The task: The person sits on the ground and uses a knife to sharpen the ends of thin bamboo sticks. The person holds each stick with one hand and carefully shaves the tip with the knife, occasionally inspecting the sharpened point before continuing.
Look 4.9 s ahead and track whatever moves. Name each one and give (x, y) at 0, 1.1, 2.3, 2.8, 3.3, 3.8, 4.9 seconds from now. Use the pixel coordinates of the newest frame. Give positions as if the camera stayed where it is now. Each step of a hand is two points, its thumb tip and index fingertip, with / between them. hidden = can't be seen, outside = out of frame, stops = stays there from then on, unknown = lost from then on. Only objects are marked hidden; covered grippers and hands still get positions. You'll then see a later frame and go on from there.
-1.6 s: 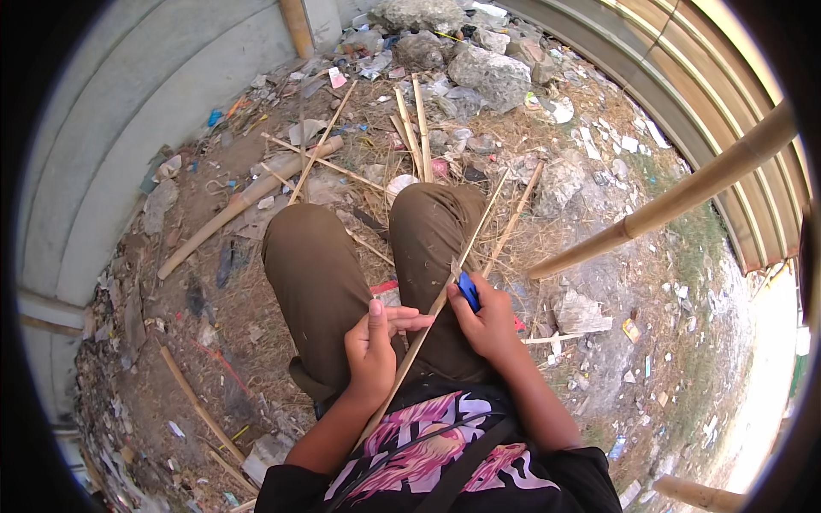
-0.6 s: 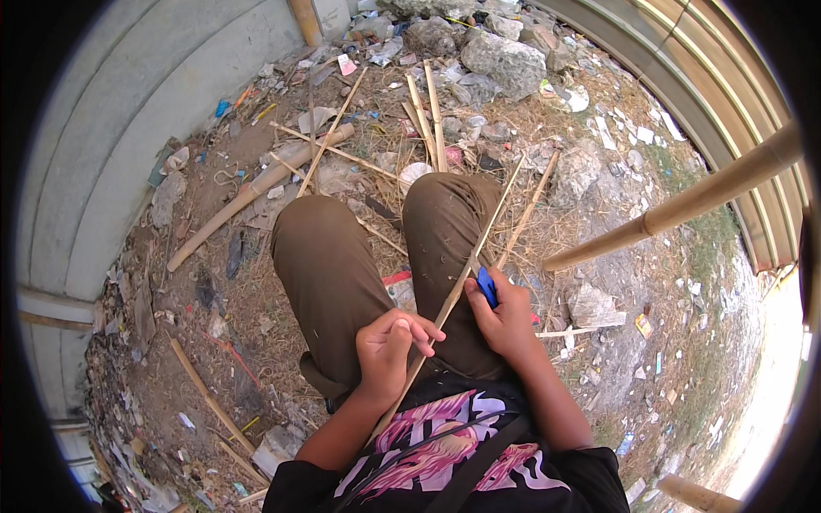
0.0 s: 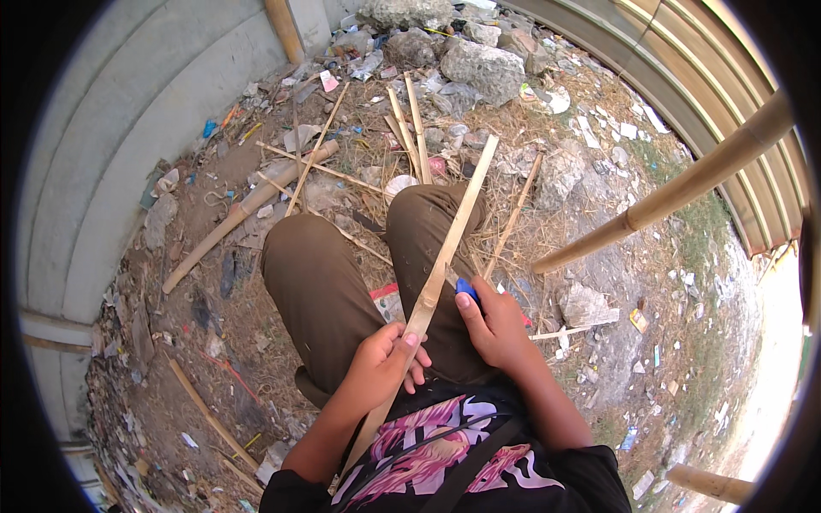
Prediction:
blue utility knife: (467, 290) (458, 258) (489, 272) (455, 298) (490, 244) (464, 290) (505, 203)
left hand: (415, 334)/(425, 342) (399, 324)/(411, 352) (421, 325)/(431, 346) (425, 319)/(421, 342) (424, 317)/(420, 340) (433, 325)/(424, 341) (430, 321)/(420, 344)
right hand: (457, 300)/(474, 304) (448, 273)/(476, 267) (484, 279)/(502, 283) (451, 308)/(476, 310) (486, 249)/(502, 263) (458, 302)/(484, 299) (495, 212)/(513, 226)

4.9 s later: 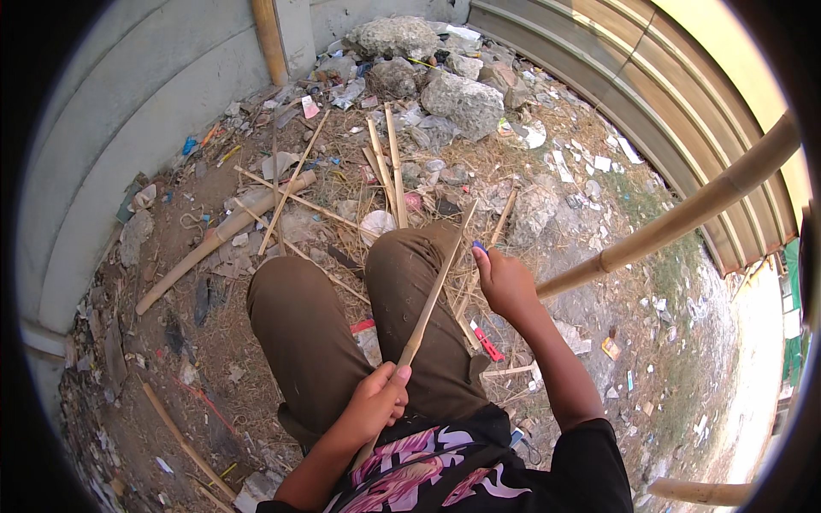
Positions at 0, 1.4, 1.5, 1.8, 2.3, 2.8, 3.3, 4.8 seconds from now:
flat bamboo strip: (416, 339) (407, 337) (410, 338) (411, 335) (406, 336) (402, 344) (395, 336) (404, 347)
blue utility knife: (480, 249) (445, 287) (461, 264) (429, 335) (494, 222) (446, 285) (463, 309) (428, 330)
left hand: (408, 366)/(398, 388) (399, 365)/(396, 388) (401, 367)/(396, 390) (400, 365)/(397, 389) (397, 366)/(395, 386) (392, 365)/(390, 388) (382, 369)/(381, 386) (397, 366)/(404, 385)
right hand: (470, 259)/(487, 271) (447, 290)/(469, 297) (459, 269)/(479, 281) (428, 338)/(453, 334) (484, 235)/(496, 255) (439, 298)/(463, 304) (452, 305)/(434, 315) (425, 341)/(449, 338)

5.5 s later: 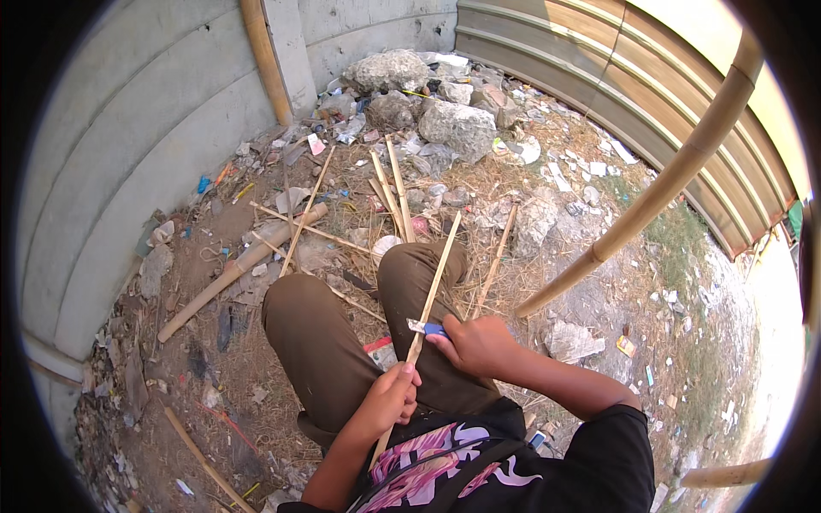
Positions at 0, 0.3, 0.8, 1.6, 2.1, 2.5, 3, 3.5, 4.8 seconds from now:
blue utility knife: (436, 330) (432, 336) (437, 320) (452, 282) (471, 258) (429, 341) (458, 252) (460, 249) (436, 338)
right hand: (434, 346)/(459, 338) (433, 346)/(459, 338) (434, 338)/(461, 331) (442, 302)/(468, 301) (469, 264)/(489, 273) (431, 344)/(455, 338) (450, 266)/(473, 270) (461, 251)/(480, 263) (434, 349)/(457, 351)

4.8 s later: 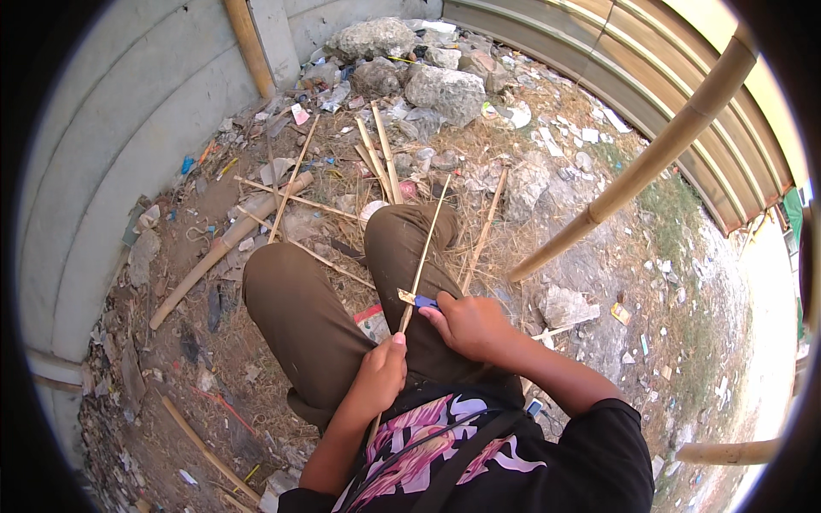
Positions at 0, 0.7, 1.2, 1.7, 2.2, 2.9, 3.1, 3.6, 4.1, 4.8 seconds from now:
flat bamboo strip: (407, 317) (402, 315) (397, 319) (391, 308) (409, 318) (404, 317) (407, 323) (397, 319) (360, 285) (434, 323)
blue utility knife: (426, 303) (421, 293) (425, 310) (421, 281) (439, 285) (447, 251) (450, 272) (513, 155) (444, 244) (556, 103)
left hand: (398, 334)/(401, 359) (391, 329)/(403, 358) (380, 329)/(408, 359) (376, 326)/(404, 355) (402, 340)/(415, 361) (403, 346)/(415, 364) (406, 348)/(414, 367) (395, 358)/(405, 378) (350, 322)/(380, 361) (417, 362)/(410, 401)
right hand: (424, 315)/(449, 316) (420, 304)/(446, 305) (424, 320)/(449, 314) (412, 291)/(439, 282) (430, 294)/(455, 293) (436, 261)/(454, 268) (432, 289)/(456, 287) (495, 161)/(493, 188) (396, 268)/(420, 260) (545, 110)/(535, 134)

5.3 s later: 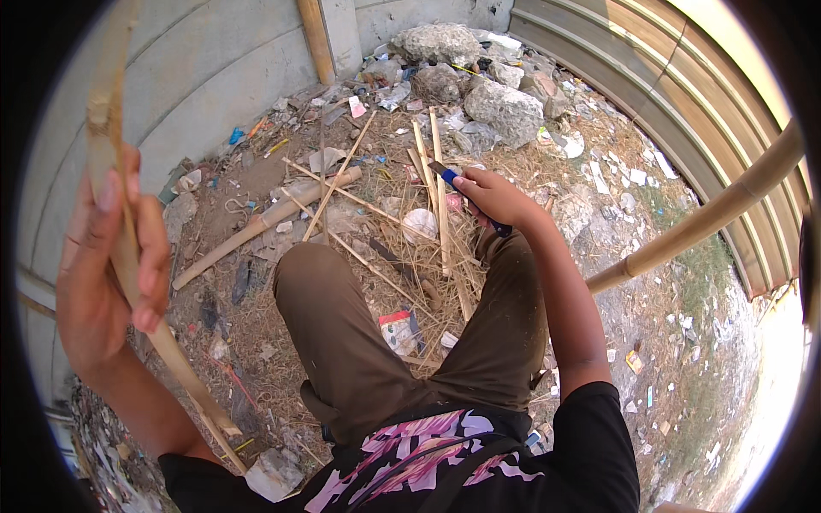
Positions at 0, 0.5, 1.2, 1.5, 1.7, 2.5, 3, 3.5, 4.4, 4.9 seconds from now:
flat bamboo strip: (105, 128) (133, 143) (336, 180) (336, 183) (352, 187) (265, 256) (276, 247) (273, 266) (222, 225) (283, 317)
blue utility knife: (464, 190) (473, 324) stops
dark-bladed machete: (400, 265) (400, 265) (408, 261) (431, 201) (439, 192) (383, 264) (332, 314) (272, 320) (152, 449) (131, 383)
right hand: (456, 181)/(467, 195) (457, 304)/(459, 302) (434, 295)/(436, 284) (456, 246)/(455, 209) (451, 258)/(467, 241) (377, 281)/(387, 299) (371, 326)/(381, 330) (440, 324)/(417, 331) (413, 353)/(409, 366) (417, 354)/(422, 351)

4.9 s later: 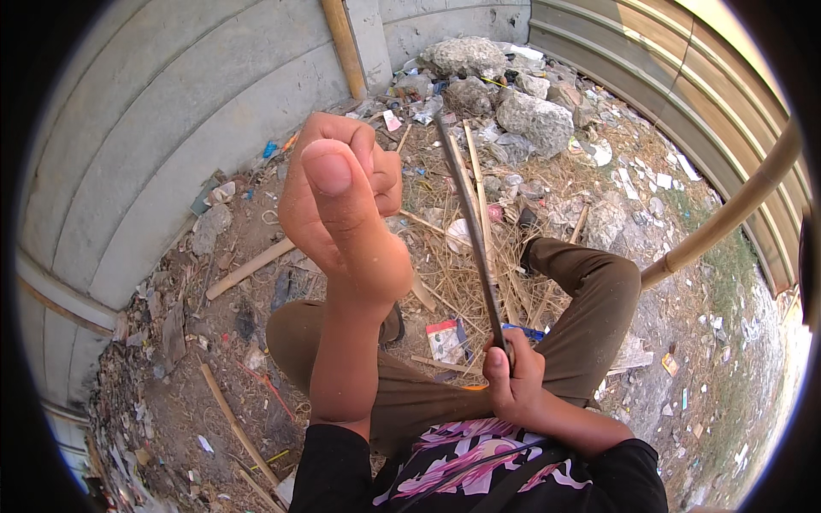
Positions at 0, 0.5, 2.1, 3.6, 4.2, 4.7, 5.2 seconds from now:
flat bamboo strip: (417, 287) (406, 257) (373, 219) (350, 210) stops
dark-bladed machete: (477, 250) (561, 218) (423, 289) (568, 165) (502, 183) (447, 184) (449, 191)
left hand: (280, 155)/(364, 168) (278, 117)/(348, 150) (277, 96)/(310, 164) (317, 106)/(310, 161) (293, 98)/(296, 159) (281, 107)/(294, 160) (279, 108)/(289, 164)
right hand: (490, 351)/(490, 349) (541, 348)/(519, 346) (448, 339)/(461, 358) (510, 340)/(511, 327) (490, 314)/(488, 311) (468, 324)/(476, 317) (472, 332)/(477, 317)

